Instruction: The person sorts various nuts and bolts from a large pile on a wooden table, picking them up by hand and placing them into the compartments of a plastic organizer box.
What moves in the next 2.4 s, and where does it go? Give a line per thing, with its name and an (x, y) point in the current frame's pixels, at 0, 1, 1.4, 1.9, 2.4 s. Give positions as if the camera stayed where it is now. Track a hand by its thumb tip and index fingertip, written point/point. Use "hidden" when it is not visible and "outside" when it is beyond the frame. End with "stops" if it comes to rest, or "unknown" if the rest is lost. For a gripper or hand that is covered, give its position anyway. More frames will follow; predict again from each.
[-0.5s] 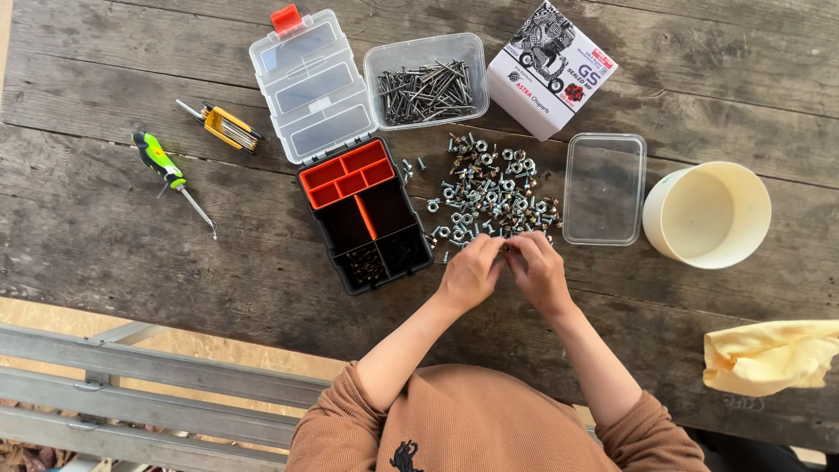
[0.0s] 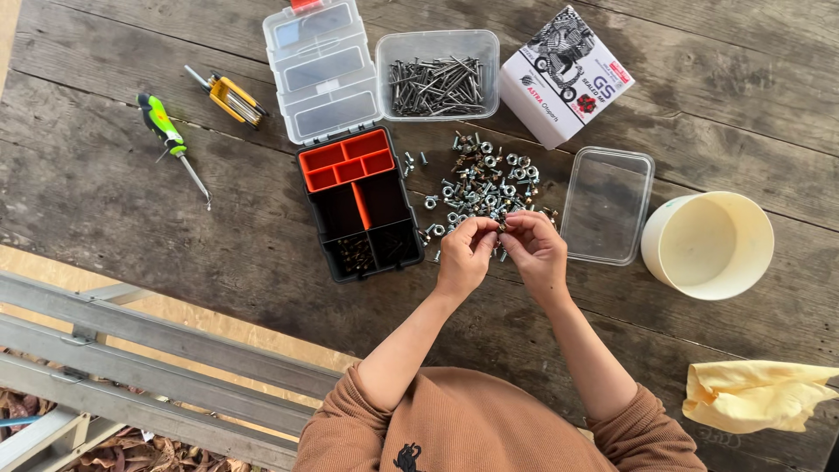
small brass-colored bolt: (502, 227) (357, 240) (319, 254) hidden hidden
left hand: (493, 233)/(495, 228) (347, 259)/(346, 238) (310, 267)/(307, 251) (421, 293)/(424, 284) (464, 282)/(467, 269)
right hand: (503, 235)/(507, 222) (366, 248)/(365, 235) (337, 260)/(330, 243) (488, 240)/(489, 232) (489, 242)/(497, 227)

